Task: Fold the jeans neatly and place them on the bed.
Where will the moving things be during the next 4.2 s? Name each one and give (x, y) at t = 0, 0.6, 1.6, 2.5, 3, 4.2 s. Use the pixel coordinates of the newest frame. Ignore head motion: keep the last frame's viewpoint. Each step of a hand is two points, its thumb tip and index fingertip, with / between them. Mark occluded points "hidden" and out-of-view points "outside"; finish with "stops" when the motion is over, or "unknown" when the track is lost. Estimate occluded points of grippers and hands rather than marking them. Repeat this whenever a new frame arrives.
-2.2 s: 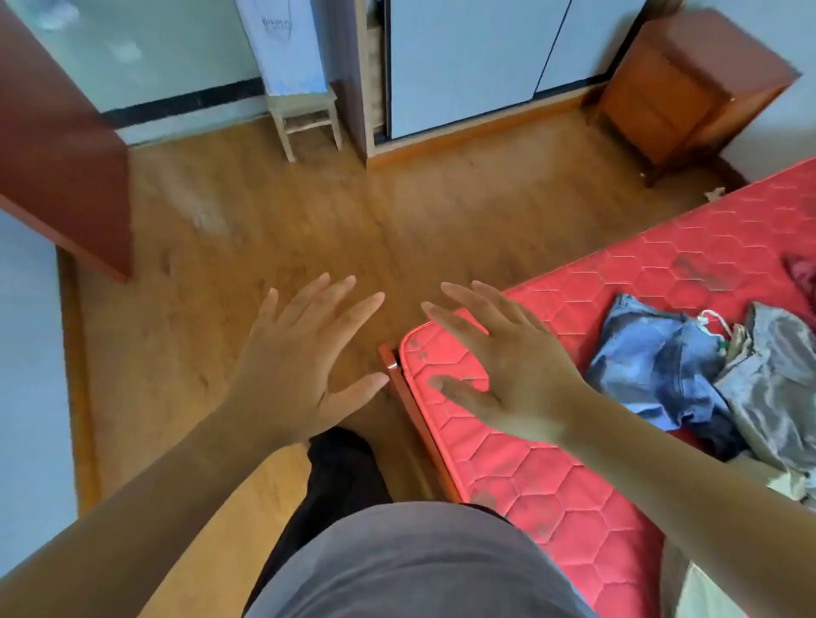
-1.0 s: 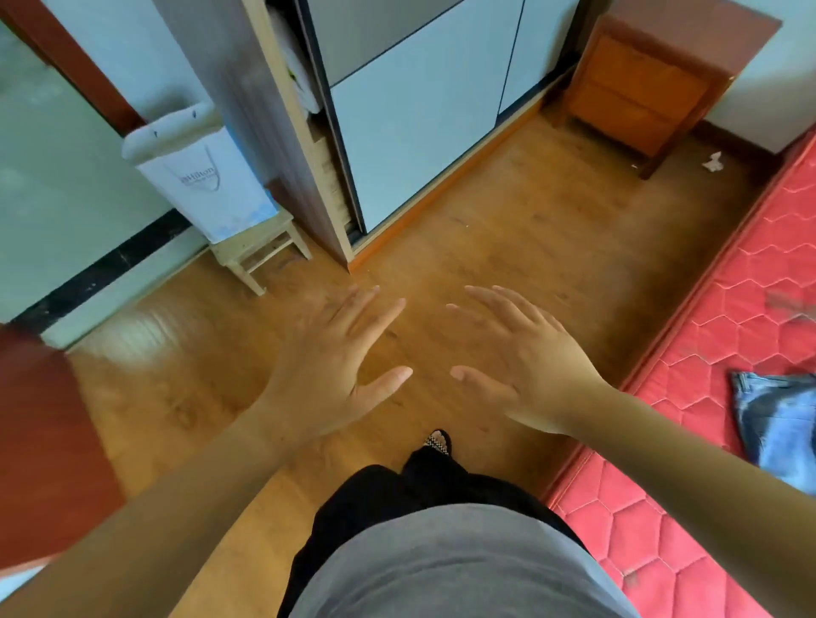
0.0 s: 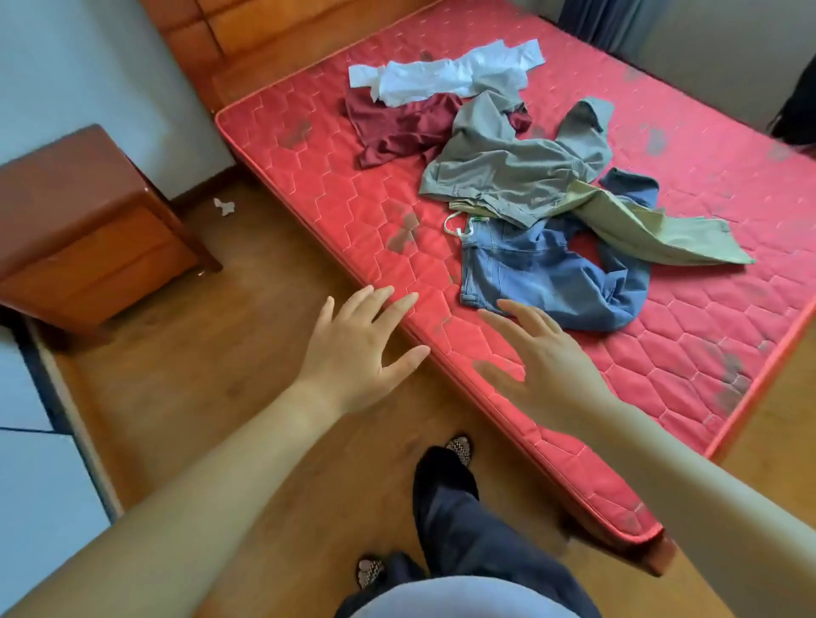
left hand: (424, 343)/(412, 295) (456, 233)/(453, 218) (462, 273)/(466, 273) (483, 273)/(486, 270) (523, 261)/(528, 263) (463, 282)/(473, 275)
right hand: (477, 362)/(478, 308) (480, 256)/(491, 242) (499, 344)/(513, 333) (483, 318)/(500, 308) (491, 327)/(508, 322) (518, 357)/(528, 354)

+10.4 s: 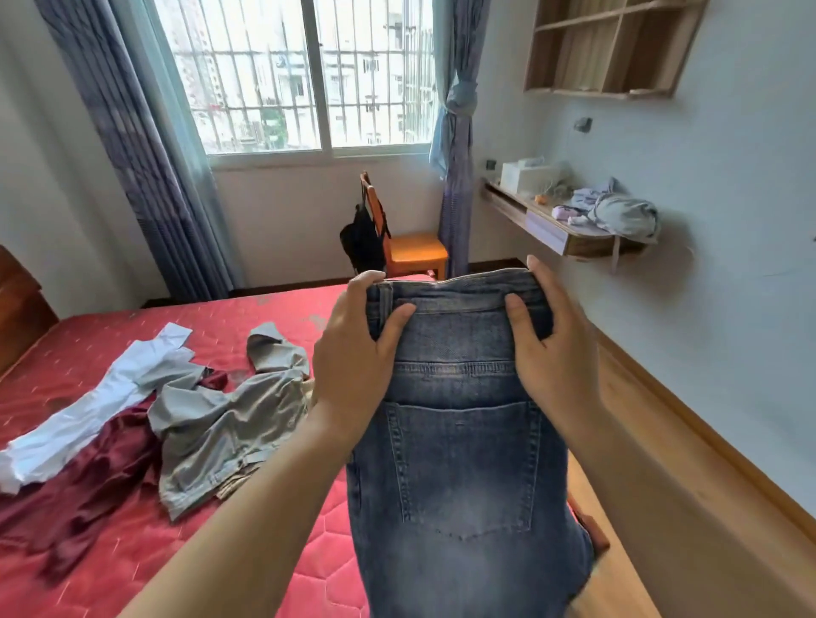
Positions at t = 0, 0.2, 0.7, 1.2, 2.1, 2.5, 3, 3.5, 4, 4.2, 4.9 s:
blue jeans with drawstring: (462, 459) (469, 422) (432, 372) (435, 431) (436, 456) (435, 461) (434, 467) (433, 472) (434, 425) (434, 392) (432, 407)
left hand: (408, 302)/(382, 275) (427, 308)/(411, 287) (420, 318)/(407, 296) (419, 445)/(411, 442) (404, 498)/(398, 499) (417, 527)/(408, 514) (416, 562)/(408, 569) (414, 561)/(400, 540) (418, 457)/(418, 450) (422, 417)/(419, 404) (405, 427)/(391, 417)
right hand: (511, 295)/(526, 255) (508, 302)/(521, 272) (460, 314)/(474, 295) (457, 448)/(460, 438) (456, 509)/(462, 481) (469, 545)/(474, 519) (466, 573)/(477, 557) (458, 580)/(469, 548) (463, 466)/(460, 455) (461, 411)/(458, 403) (448, 426)/(460, 410)

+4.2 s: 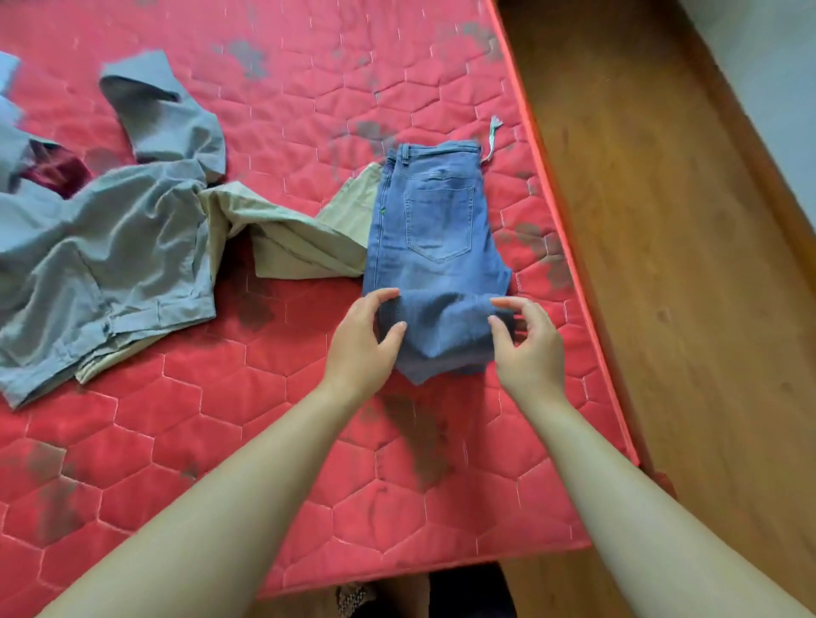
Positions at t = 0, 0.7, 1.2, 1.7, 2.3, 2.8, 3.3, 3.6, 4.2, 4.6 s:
blue jeans with drawstring: (437, 268) (437, 258) (446, 311) (454, 335) (459, 327) (456, 333) (454, 324) (452, 329) (453, 333) (451, 350)
left hand: (402, 325)/(399, 291) (385, 291)/(363, 269) (401, 358)/(382, 333) (424, 363)/(408, 339) (424, 290)/(406, 273) (429, 285)/(423, 273) (430, 255)/(422, 244) (414, 266)/(398, 242) (409, 439)/(398, 400) (402, 454)/(395, 426)
right hand: (493, 318)/(490, 302) (461, 296)/(488, 268) (479, 361)/(498, 331) (490, 395)/(508, 373) (504, 288)/(509, 293) (494, 284)/(491, 258) (480, 261)/(486, 251) (476, 274)/(489, 254) (461, 444)/(466, 421) (468, 468)/(467, 449)

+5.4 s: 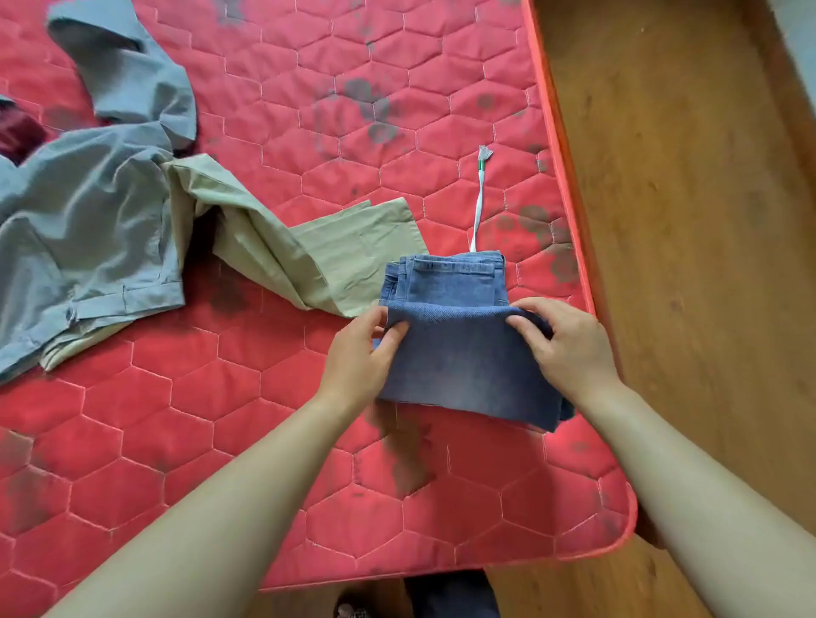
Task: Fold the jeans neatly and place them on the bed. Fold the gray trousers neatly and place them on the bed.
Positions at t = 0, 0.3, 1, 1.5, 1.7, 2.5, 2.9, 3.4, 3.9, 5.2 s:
blue jeans with drawstring: (465, 344) (456, 345) (452, 353) (501, 403) (512, 404) (503, 381) (497, 385) (513, 353) stops
gray trousers: (87, 223) (87, 223) (87, 223) (87, 223) (87, 223) (87, 223) (87, 223) (87, 223) (87, 223) (123, 228)
left hand: (402, 325)/(407, 328) (387, 275)/(390, 284) (403, 294)/(366, 266) (460, 354)/(424, 317) (478, 360)/(444, 318) (475, 359)/(434, 312) (468, 353)/(466, 319) (331, 302)/(322, 270) (62, 258)/(57, 237) (60, 370)/(40, 348)
right hand: (514, 318)/(515, 307) (483, 273)/(483, 258) (484, 282)/(513, 255) (543, 341)/(575, 314) (569, 355)/(607, 330) (561, 331)/(592, 293) (490, 361)/(501, 323) (369, 312)/(387, 284) (148, 219)/(154, 171) (184, 300)/(184, 296)

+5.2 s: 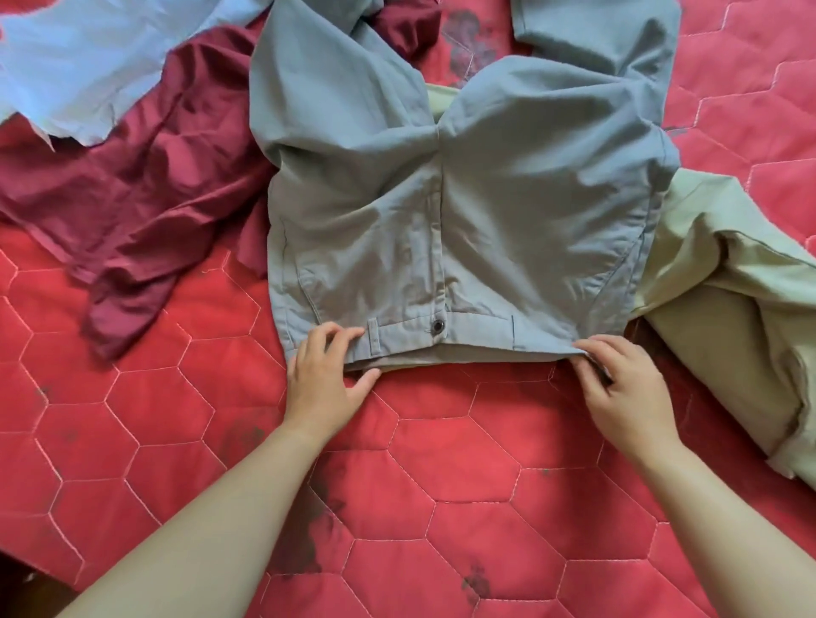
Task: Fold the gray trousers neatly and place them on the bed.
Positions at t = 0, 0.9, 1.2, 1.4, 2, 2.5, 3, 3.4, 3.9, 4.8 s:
gray trousers: (453, 191) (460, 192) (460, 197) (459, 204) (515, 206) hidden hidden hidden hidden hidden
left hand: (375, 373)/(360, 332) (330, 368)/(337, 348) (338, 384)/(344, 373) (362, 412)/(355, 383) outside unknown
right hand: (575, 357)/(572, 349) (528, 360)/(525, 350) (570, 376)/(569, 365) (570, 382)/(569, 368) outside unknown

